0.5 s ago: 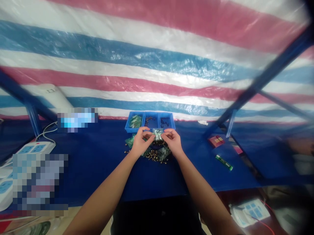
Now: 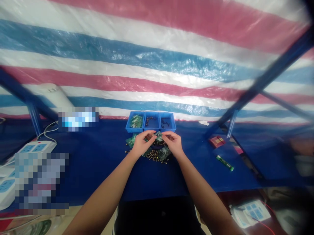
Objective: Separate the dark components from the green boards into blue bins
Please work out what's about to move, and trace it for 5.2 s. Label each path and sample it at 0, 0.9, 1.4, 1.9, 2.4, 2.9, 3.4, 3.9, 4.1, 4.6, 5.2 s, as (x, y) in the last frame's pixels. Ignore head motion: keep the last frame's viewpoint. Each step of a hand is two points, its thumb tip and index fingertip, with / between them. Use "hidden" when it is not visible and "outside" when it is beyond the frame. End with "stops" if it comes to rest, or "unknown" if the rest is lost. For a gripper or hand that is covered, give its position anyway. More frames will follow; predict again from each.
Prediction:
small green circuit board: (159, 136) (158, 135) (157, 135) (158, 133) (159, 134) (158, 135) (147, 124) (137, 121) hidden hidden hidden
left hand: (156, 137)/(156, 133) (153, 135)/(154, 134) (151, 135)/(152, 135) (155, 136)/(153, 130) (154, 135)/(154, 134) (155, 137)/(154, 136) (143, 128)/(142, 127) (133, 125)/(132, 123) (134, 126)/(134, 126) (153, 136)/(155, 135) (154, 137)/(156, 135)
right hand: (163, 136)/(162, 135) (163, 135)/(162, 136) (163, 135)/(162, 134) (163, 135)/(164, 132) (163, 135)/(162, 135) (161, 137)/(164, 137) (164, 135)/(164, 134) (163, 136)/(162, 135) (162, 137)/(161, 136) (158, 146)/(158, 141) (160, 138)/(158, 138)

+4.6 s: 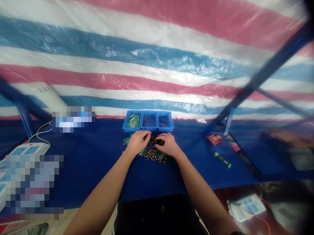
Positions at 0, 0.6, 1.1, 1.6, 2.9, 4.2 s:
left hand: (150, 135)/(152, 134) (152, 136)/(153, 134) (156, 139)/(157, 137) (154, 138)/(156, 138) stops
right hand: (156, 145)/(155, 140) (158, 137)/(156, 137) stops

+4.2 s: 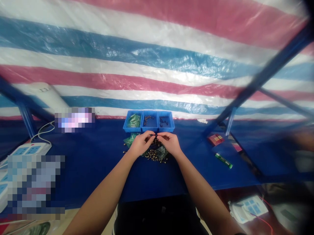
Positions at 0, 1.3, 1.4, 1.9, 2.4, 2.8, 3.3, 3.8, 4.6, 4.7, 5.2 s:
right hand: (158, 137)/(158, 135) (159, 137)/(158, 134) (158, 137)/(157, 134) (159, 137)/(158, 134) (159, 137)/(158, 134) (159, 137)/(158, 134) (159, 137)/(158, 134) (163, 133)/(163, 131) (168, 136)/(166, 135) (168, 137)/(167, 136) (162, 138)/(161, 138)

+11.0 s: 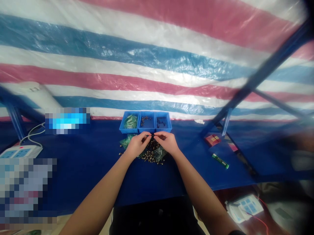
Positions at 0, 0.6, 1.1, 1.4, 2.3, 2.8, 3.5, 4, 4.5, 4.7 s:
right hand: (156, 137)/(154, 135) (155, 137)/(154, 135) (155, 137)/(154, 135) (157, 136)/(156, 133) (167, 135)/(165, 133) (167, 136)/(164, 134) (156, 137)/(155, 135) stops

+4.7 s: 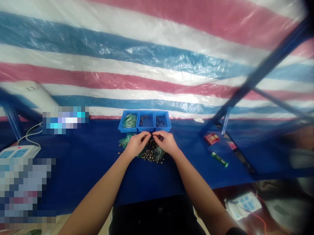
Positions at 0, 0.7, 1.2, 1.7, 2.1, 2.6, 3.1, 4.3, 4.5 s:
right hand: (156, 137)/(153, 134) (155, 137)/(153, 135) (155, 137)/(153, 135) (155, 138)/(152, 135) (155, 137)/(152, 135) (155, 137)/(153, 134) (155, 137)/(153, 134) (163, 129)/(163, 128) (163, 128)/(163, 123)

